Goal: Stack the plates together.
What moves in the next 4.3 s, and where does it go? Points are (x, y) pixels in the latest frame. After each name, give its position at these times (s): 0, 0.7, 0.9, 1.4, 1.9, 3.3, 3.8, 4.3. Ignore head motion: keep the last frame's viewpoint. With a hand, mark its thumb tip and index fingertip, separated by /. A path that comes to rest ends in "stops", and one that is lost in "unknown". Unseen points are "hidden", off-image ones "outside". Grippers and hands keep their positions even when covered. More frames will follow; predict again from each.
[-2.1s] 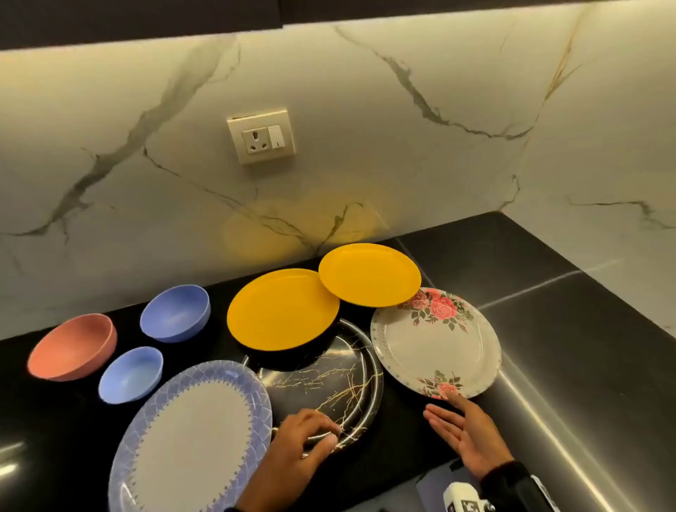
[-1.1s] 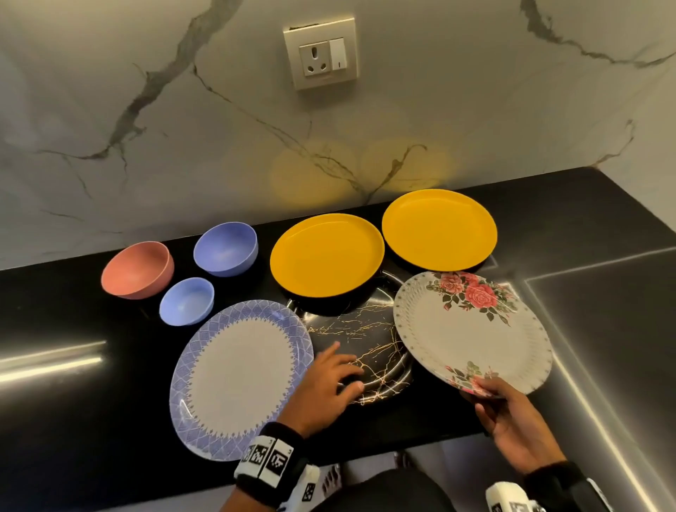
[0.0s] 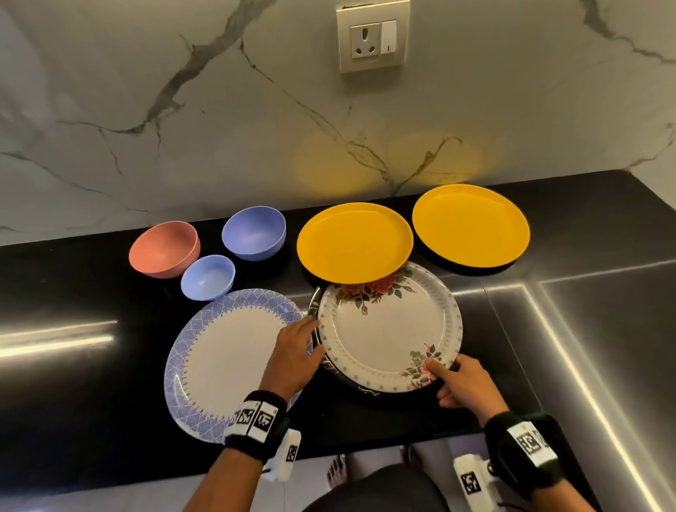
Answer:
white rose-patterned plate: (390, 327) (406, 334) (412, 337) (426, 339) (444, 344) (463, 348) (567, 352) (545, 357)
black marbled plate: (330, 361) (354, 382) (360, 385) (371, 384) (365, 341) stops
blue-rimmed white plate: (239, 365) (239, 365) (239, 365) (239, 365) (239, 365) (266, 361) (372, 353) (423, 352)
left hand: (322, 344)/(317, 317) (350, 340)/(331, 308) (354, 342)/(339, 310) (372, 351)/(351, 317) (327, 339)/(311, 317) (204, 401)/(195, 379) (310, 365)/(298, 346) (361, 355)/(348, 337)
right hand: (428, 360)/(434, 365) (441, 359)/(464, 380) (449, 355)/(477, 380) (479, 350)/(503, 361) (502, 348)/(514, 364) (516, 356)/(529, 353) (663, 394)/(636, 391) (616, 386)/(625, 380)

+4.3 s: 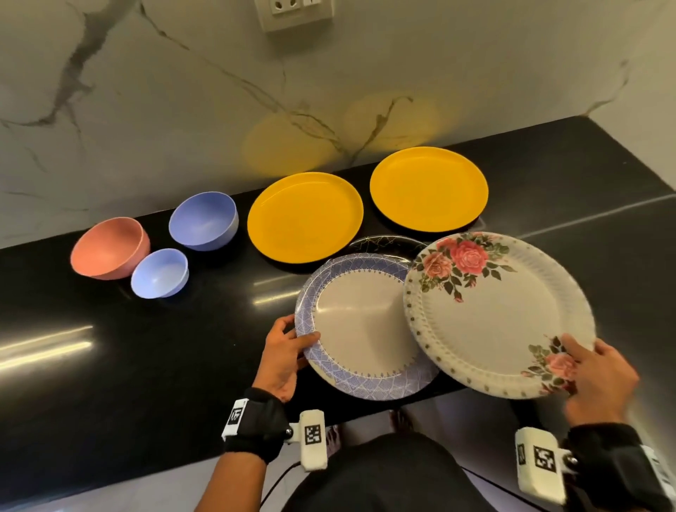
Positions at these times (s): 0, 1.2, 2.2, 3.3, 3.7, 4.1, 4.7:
white rose-patterned plate: (500, 315) (400, 302) (388, 300) (392, 306) (392, 306) (392, 306) hidden
blue-rimmed white plate: (368, 326) (321, 306) hidden hidden hidden hidden hidden
yellow plate: (429, 189) (429, 189) (429, 189) (431, 190) (416, 221) (400, 289) (391, 302)
left hand: (318, 334)/(305, 317) (319, 309)/(312, 290) (320, 299)/(304, 281) (330, 309)/(321, 282) (334, 312)/(321, 282) (303, 288)/(296, 275) (290, 257)/(288, 267)
right hand: (564, 335)/(574, 328) (452, 314)/(471, 301) (459, 280)/(477, 268) (460, 226)/(465, 219) (474, 252)/(468, 239) (464, 318)/(456, 304) (452, 327)/(466, 300)

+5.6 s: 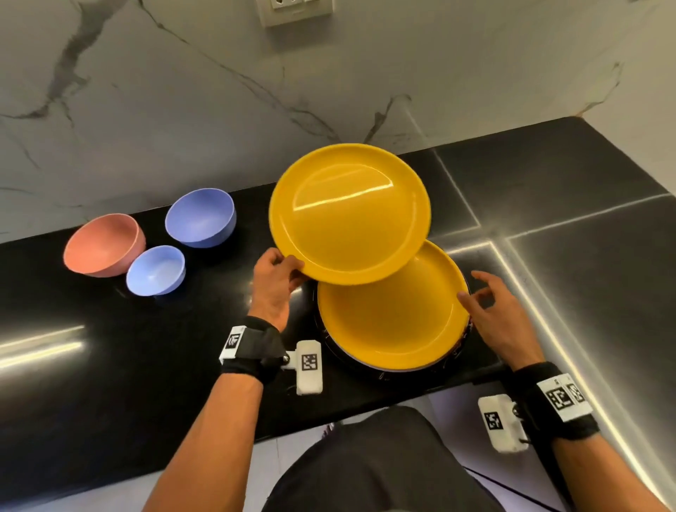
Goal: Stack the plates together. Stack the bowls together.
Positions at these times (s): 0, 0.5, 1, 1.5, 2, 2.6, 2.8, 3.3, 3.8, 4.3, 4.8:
black marbled plate: (393, 376) (393, 376) (393, 376) (400, 354) (369, 283) (362, 268) stops
yellow plate: (350, 214) (392, 292) (393, 297) (389, 285) (360, 227) (347, 213) stops
large blue bowl: (201, 217) (201, 217) (201, 217) (201, 217) (201, 217) (201, 217) (201, 217) (201, 217) (201, 217) (187, 232) (174, 269)
small light-blue bowl: (156, 270) (156, 270) (156, 270) (156, 270) (156, 270) (156, 270) (156, 270) (156, 270) (156, 270) (140, 266) (191, 245)
left hand: (299, 261)/(294, 259) (334, 317)/(326, 316) (336, 316)/(308, 291) (335, 304)/(320, 268) (313, 246)/(302, 229) (296, 243)/(268, 229) (275, 269)/(247, 258) (179, 307)/(161, 301) (154, 300)/(141, 279) (142, 287)/(136, 284) (183, 274)/(180, 264)
right hand: (459, 292)/(472, 271) (451, 312)/(462, 285) (449, 309)/(476, 281) (445, 296)/(448, 280) (410, 236)/(414, 235) (401, 217)/(419, 201) (378, 238)/(382, 220) (233, 295)/(236, 284) (190, 265)/(200, 224) (207, 259)/(217, 257) (213, 278)/(222, 272)

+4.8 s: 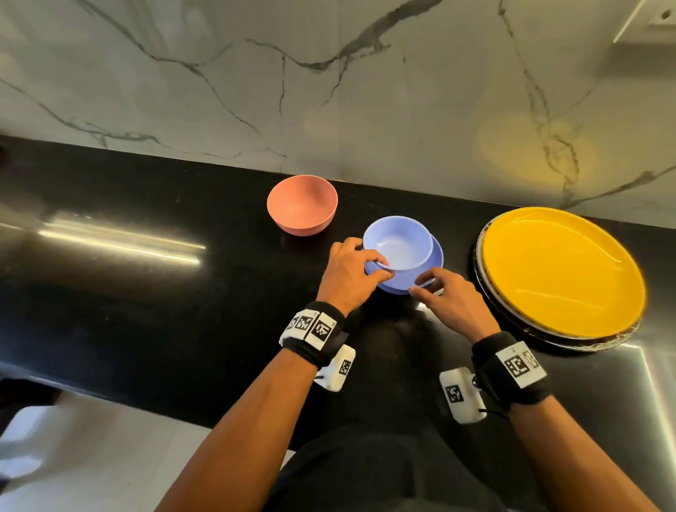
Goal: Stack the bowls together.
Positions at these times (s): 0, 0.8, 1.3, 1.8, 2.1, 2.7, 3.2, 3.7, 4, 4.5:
pink bowl: (302, 205) (302, 205) (315, 190) (339, 204) (317, 223) (330, 236) (335, 235) (330, 227) (315, 231) (326, 244)
large blue bowl: (412, 274) (403, 255) (403, 255) (403, 255) (403, 255) (396, 255) (397, 257) (403, 238) (372, 197) (321, 211)
small light-blue bowl: (398, 243) (411, 233) (445, 227) (451, 224) (397, 276) (388, 294) (393, 300) (393, 278) (377, 235) (327, 243)
left hand: (388, 273)/(384, 259) (312, 245)/(291, 219) (316, 225)/(306, 218) (332, 241)/(322, 228) (312, 256)/(304, 244) (323, 271)/(317, 260) (322, 267)/(311, 247) (370, 260)/(364, 252) (301, 231)/(297, 229) (295, 238)/(300, 232)
right hand: (410, 287)/(417, 283) (419, 261)/(424, 255) (451, 254)/(459, 246) (461, 256)/(467, 247) (419, 305)/(416, 296) (412, 316)/(404, 293) (419, 314)/(405, 291) (424, 305)/(418, 287) (392, 263)/(395, 240) (354, 255)/(348, 245)

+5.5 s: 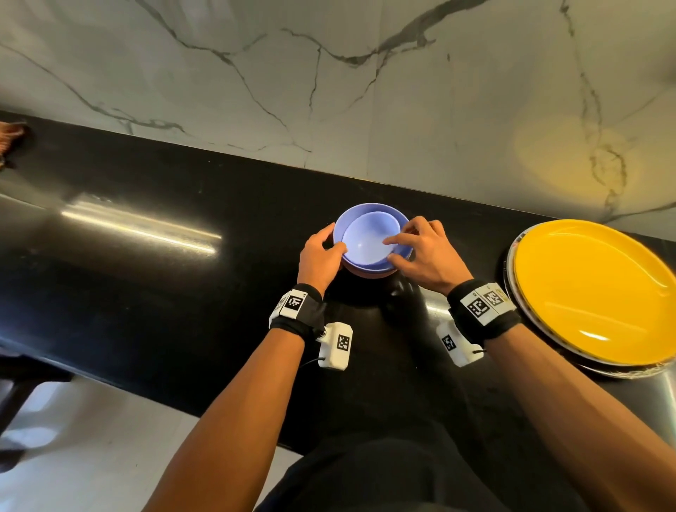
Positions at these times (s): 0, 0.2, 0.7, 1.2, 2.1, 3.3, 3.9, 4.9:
pink bowl: (372, 274) (373, 274) (373, 279) (371, 287) (447, 224) (439, 228) (376, 269) (377, 272)
large blue bowl: (373, 238) (374, 239) (377, 243) (374, 249) (389, 268) (399, 315) stops
small light-blue bowl: (372, 239) (376, 242) (376, 246) (369, 247) (374, 266) (374, 279) (324, 218) (362, 233)
left hand: (344, 244)/(336, 225) (343, 241)/(333, 226) (339, 239)/(327, 231) (322, 234)/(321, 230) (335, 252)/(334, 246) (366, 284)/(372, 272) (315, 234)/(312, 214) (356, 250)/(357, 233)
right hand: (389, 254)/(386, 241) (402, 243)/(407, 220) (404, 239)/(408, 225) (418, 242)/(409, 239) (495, 225)/(485, 226) (481, 234)/(477, 228) (410, 265)/(412, 254) (368, 325)/(373, 301)

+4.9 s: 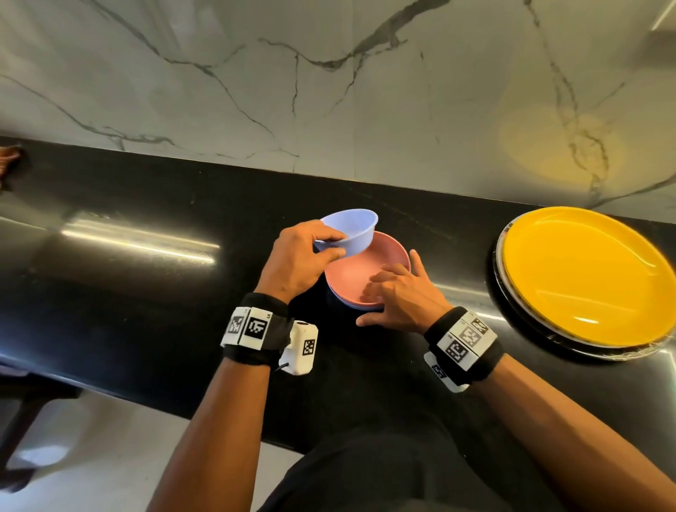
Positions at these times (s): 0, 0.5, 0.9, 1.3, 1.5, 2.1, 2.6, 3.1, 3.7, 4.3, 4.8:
black marbled plate: (589, 353) (589, 353) (589, 353) (589, 353) (589, 353) (589, 353) (589, 353) (589, 353) (589, 353) (582, 346) (565, 342)
pink bowl: (367, 269) (371, 267) (371, 267) (371, 269) (379, 267) (490, 324) outside outside outside outside outside
large blue bowl: (357, 306) (357, 306) (357, 306) (370, 312) (379, 315) (512, 391) outside outside outside outside outside
small light-blue bowl: (346, 231) (374, 265) (369, 275) (369, 276) (377, 275) (471, 324) outside outside outside stops
left hand: (342, 248)/(342, 231) (371, 280)/(375, 271) (366, 269)/(359, 251) (353, 286)/(334, 258) (352, 279)/(338, 251) (459, 310)/(464, 281) outside outside (605, 392)/(593, 365) (568, 331)/(537, 296) (560, 309)/(505, 294)
right hand: (359, 322)/(364, 298) (423, 284)/(424, 274) (402, 286)/(407, 265) (386, 315)/(386, 282) (393, 315)/(396, 284) (498, 392)/(515, 353) outside outside outside (650, 333)/(656, 336) (630, 335)/(649, 335)

